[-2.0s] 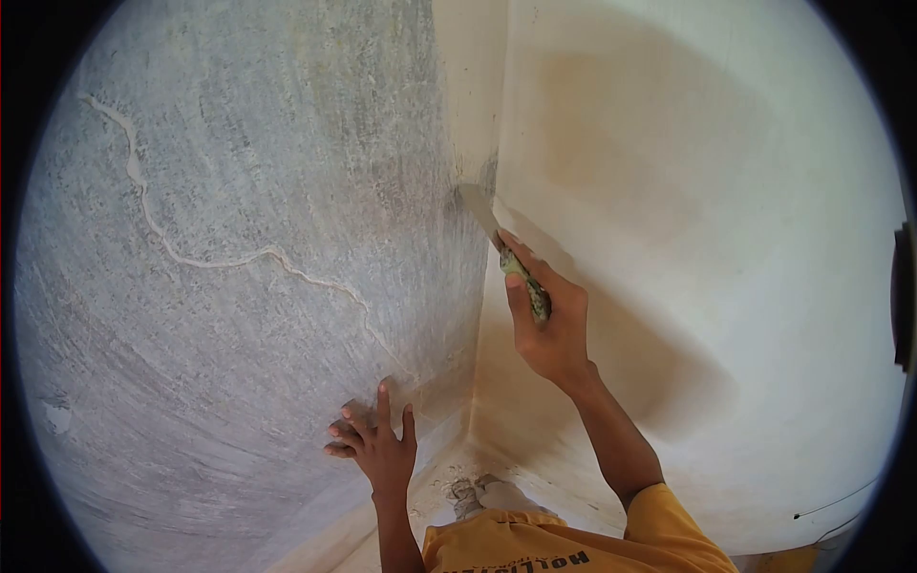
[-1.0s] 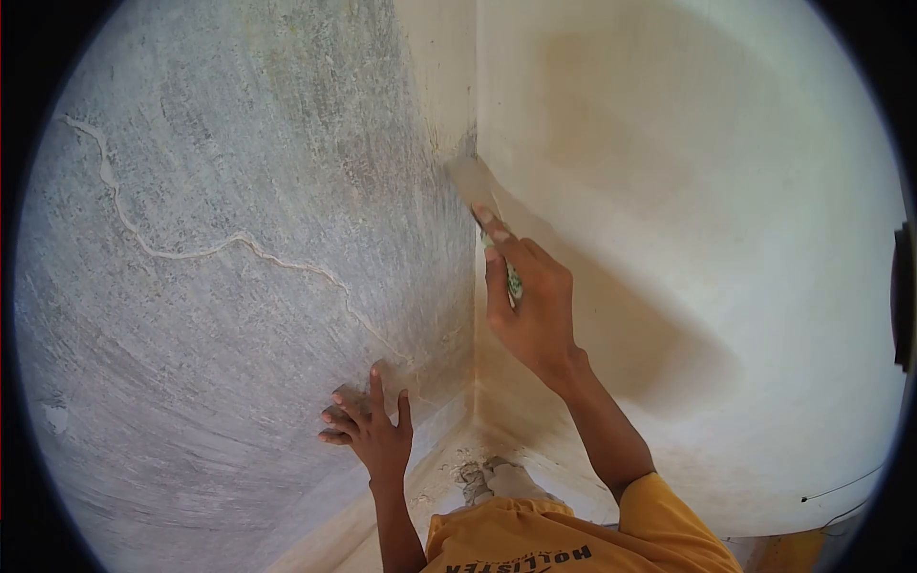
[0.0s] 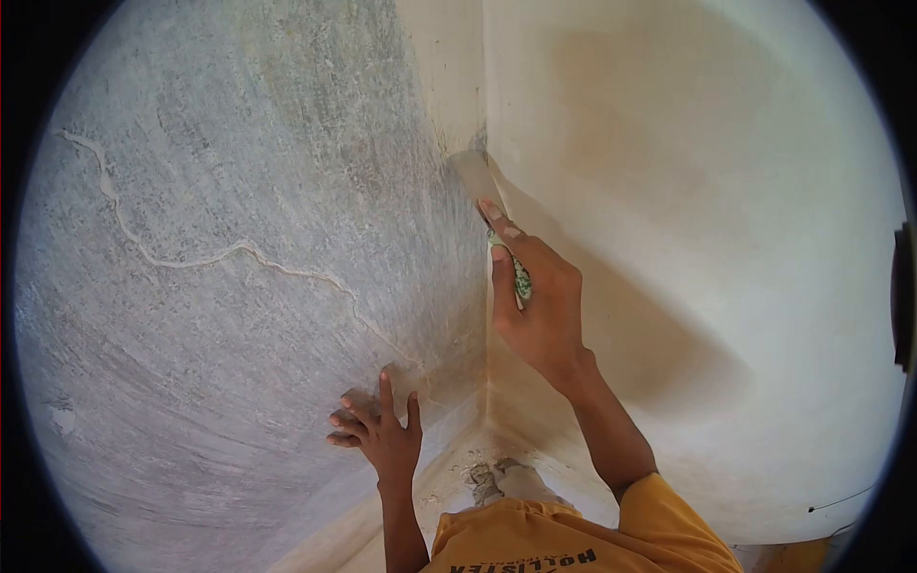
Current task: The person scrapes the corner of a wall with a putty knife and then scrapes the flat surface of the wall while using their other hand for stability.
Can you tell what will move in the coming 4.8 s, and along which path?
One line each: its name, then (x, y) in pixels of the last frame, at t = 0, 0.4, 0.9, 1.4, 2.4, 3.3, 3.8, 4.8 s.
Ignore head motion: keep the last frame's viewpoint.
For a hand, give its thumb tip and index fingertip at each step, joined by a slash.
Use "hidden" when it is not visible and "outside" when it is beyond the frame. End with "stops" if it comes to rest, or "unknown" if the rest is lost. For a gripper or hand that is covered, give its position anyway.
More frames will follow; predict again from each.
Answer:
putty knife with green handle: (491, 228) (492, 241) (496, 232) (498, 229) (494, 232) (507, 228) (511, 211) (480, 386)
left hand: (409, 397)/(384, 375) (410, 397)/(385, 374) (415, 396)/(387, 372) (412, 397)/(388, 374) (409, 391)/(384, 369) (411, 393)/(381, 372) (410, 394)/(383, 374) (469, 422)/(445, 398)
right hand: (499, 262)/(492, 205) (502, 267)/(492, 217) (504, 258)/(494, 205) (506, 258)/(495, 208) (515, 258)/(490, 211) (513, 250)/(508, 201) (520, 238)/(512, 190) (510, 398)/(498, 341)

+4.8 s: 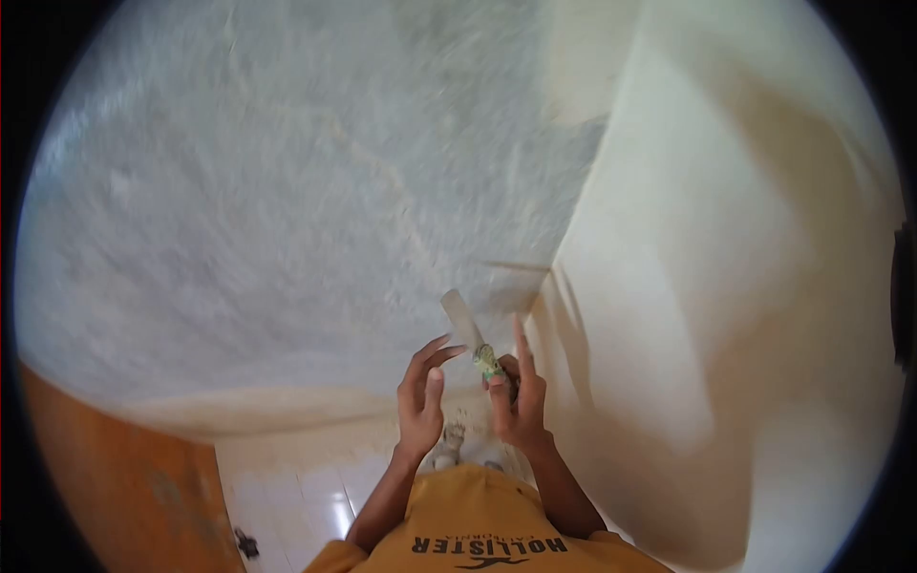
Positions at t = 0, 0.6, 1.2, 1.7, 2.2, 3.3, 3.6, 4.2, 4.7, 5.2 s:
putty knife with green handle: (480, 348) (454, 383) (511, 263) (529, 211) (539, 232) (533, 208) (539, 193) (553, 177) (517, 384) (540, 315)
left hand: (450, 371)/(446, 339) (452, 392)/(446, 362) (503, 273)/(512, 221) (540, 218)/(555, 201) (549, 254)/(542, 205) (537, 224)/(516, 184) (539, 217)/(515, 176) (555, 200)/(534, 157) (477, 394)/(489, 375) (437, 373)/(445, 349)
right hand: (498, 376)/(521, 320) (499, 395)/(518, 346) (550, 375)/(553, 342) (554, 376)/(552, 343) (552, 377)/(550, 345) (547, 380)/(557, 345) (549, 381)/(562, 344) (555, 380)/(560, 348) (523, 412)/(547, 362) (530, 336)/(550, 297)

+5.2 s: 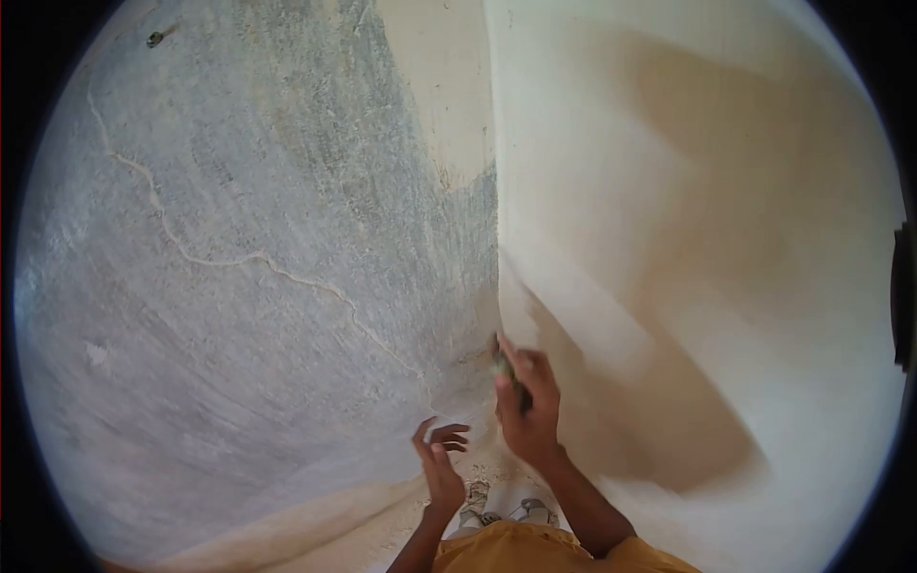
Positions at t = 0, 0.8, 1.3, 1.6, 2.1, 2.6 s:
putty knife with green handle: (502, 358) (489, 255) (485, 259) (481, 259) (485, 262) (504, 255)
left hand: (435, 441)/(434, 418) (403, 400)/(381, 365) stops
right hand: (500, 379)/(504, 340) (492, 284)/(496, 240) (487, 285)/(494, 239) (484, 285)/(491, 241) (486, 286)/(496, 247) (495, 282)/(510, 251)

